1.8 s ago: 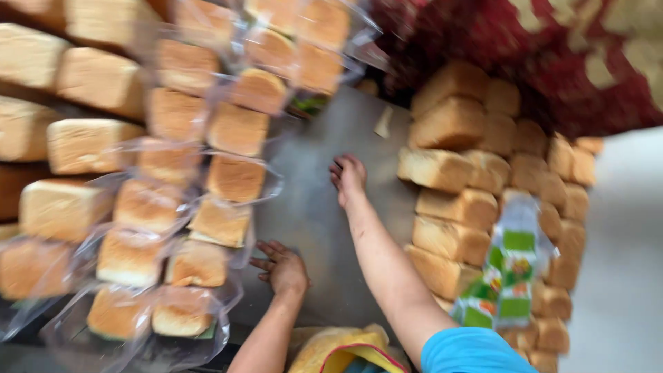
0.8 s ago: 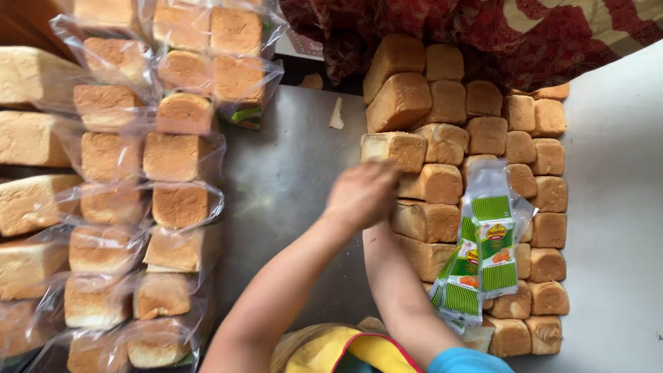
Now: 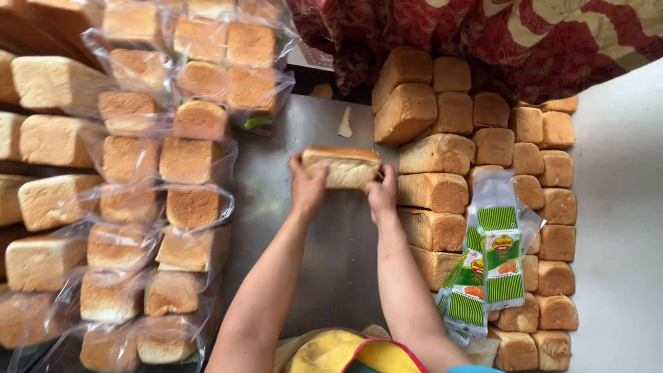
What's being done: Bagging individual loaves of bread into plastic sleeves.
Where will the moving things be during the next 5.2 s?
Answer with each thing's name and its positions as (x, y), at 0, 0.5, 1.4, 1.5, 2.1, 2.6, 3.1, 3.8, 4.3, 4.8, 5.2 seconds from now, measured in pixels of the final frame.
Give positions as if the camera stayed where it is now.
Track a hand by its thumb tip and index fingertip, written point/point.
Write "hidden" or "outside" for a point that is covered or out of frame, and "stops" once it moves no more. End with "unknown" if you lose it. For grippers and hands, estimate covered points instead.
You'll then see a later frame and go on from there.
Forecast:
pale-sided bread loaf: (341, 168) (323, 287) (325, 330) (325, 330) (325, 330) (325, 330) (325, 330) (325, 330) (325, 330) (326, 298) (321, 299)
green-printed plastic sleeve: (500, 243) (500, 243) (500, 243) (517, 231) (488, 213) (393, 337) (361, 323) (342, 308) (334, 291) (339, 263) (332, 269)
thin bread crust piece: hidden (324, 283) (290, 370) outside hidden hidden hidden hidden hidden hidden hidden
left hand: (326, 165)/(302, 153) (301, 257)/(310, 259) outside/(284, 357) outside/(254, 370) (270, 366)/(258, 342) outside outside (301, 322)/(306, 318) (294, 292)/(298, 283) (294, 269)/(290, 264) (281, 298)/(276, 293)
right hand: (369, 186)/(374, 164) (329, 301)/(329, 279) (449, 280)/(453, 264) (506, 237)/(513, 227) (510, 213)/(516, 214) outside (370, 313)/(363, 304) (358, 312)/(355, 270) (343, 282)/(332, 275) (351, 256)/(333, 259) (327, 253)/(317, 259)

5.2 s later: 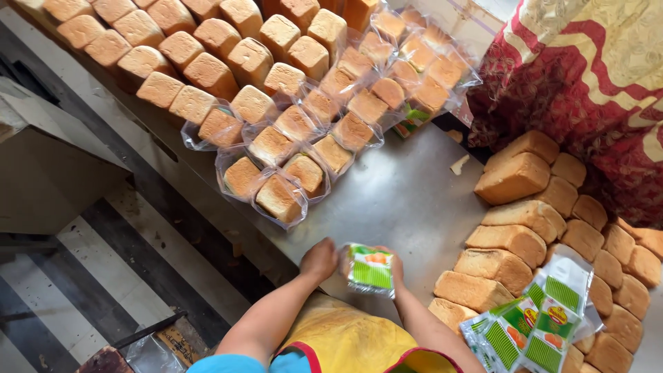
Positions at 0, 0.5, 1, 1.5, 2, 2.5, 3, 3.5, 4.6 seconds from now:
pale-sided bread loaf: (366, 269) (300, 289) (339, 261) (385, 260) (400, 260) (405, 214) (406, 123) (396, 121) (396, 121)
green-printed plastic sleeve: (371, 270) (300, 289) (339, 259) (394, 260) (391, 253) (403, 221) (402, 132) (389, 129) (389, 129)
left hand: (335, 250)/(332, 246) (284, 262)/(300, 262) (310, 228)/(326, 227) (372, 194)/(377, 197) (395, 289)/(406, 292) (368, 224)/(365, 215) (344, 265)/(337, 219) (343, 267)/(330, 218) (504, 191)/(528, 173)
right hand: (382, 249)/(372, 248) (310, 272)/(310, 261) (353, 233)/(352, 221) (419, 221)/(403, 215) (411, 250)/(387, 239) (417, 219)/(398, 207) (410, 141)/(398, 135) (434, 181)/(445, 192) (489, 205)/(487, 188)

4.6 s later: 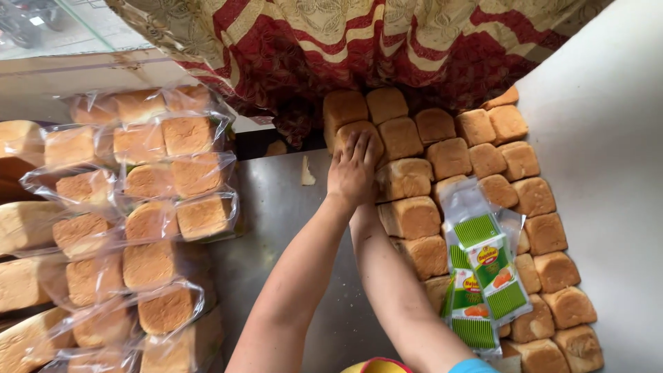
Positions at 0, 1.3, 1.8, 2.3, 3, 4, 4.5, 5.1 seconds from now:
golden bread loaf: (358, 143) (325, 361) outside outside outside outside outside (329, 367)
green-printed plastic sleeve: (486, 254) (486, 254) (486, 254) (486, 254) (515, 261) outside outside outside
left hand: (370, 169)/(372, 134) (280, 365)/(294, 349) outside outside outside outside outside (299, 362)/(302, 346)
right hand: (373, 168)/(358, 153) (357, 354)/(356, 329) (339, 329)/(329, 335) (413, 296)/(412, 288) (483, 219)/(486, 211) outside outside/(366, 352) (347, 340)/(338, 332)

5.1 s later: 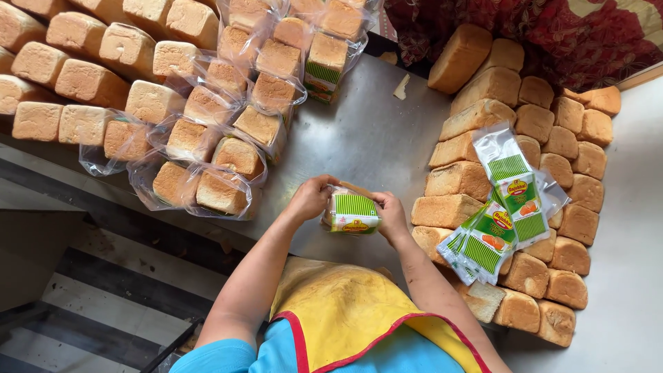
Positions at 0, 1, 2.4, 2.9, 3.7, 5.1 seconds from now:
golden bread loaf: (350, 205) (282, 249) (323, 114) (318, 80) stops
golden bread loaf: (459, 59) (459, 59) (459, 59) (459, 59) (459, 59) (393, 113)
green-printed plastic sleeve: (352, 211) (281, 249) (322, 122) (317, 92) stops
left hand: (330, 189)/(337, 183) (265, 243)/(278, 233) (310, 201)/(292, 182) (314, 213)/(280, 180) (317, 196)/(288, 173) (360, 124)/(358, 129)
right hand: (368, 202)/(364, 195) (293, 229)/(288, 225) (353, 100)/(326, 102) (336, 136)/(339, 134) (424, 94)/(441, 96) (427, 105)/(427, 102)

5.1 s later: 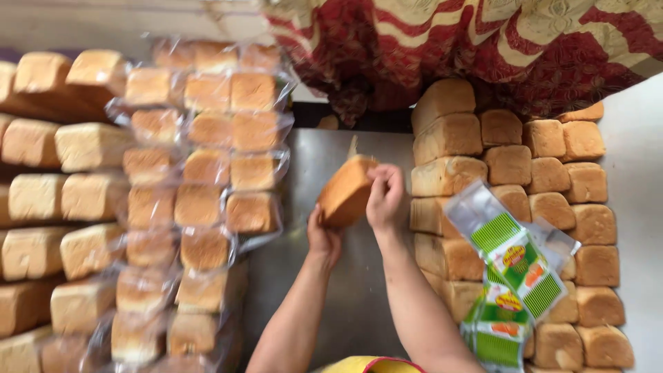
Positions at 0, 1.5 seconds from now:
golden bread loaf: (347, 192) (334, 347)
left hand: (316, 204)/(319, 203) (317, 331)/(326, 316)
right hand: (382, 175)/(381, 170) (367, 325)/(360, 302)

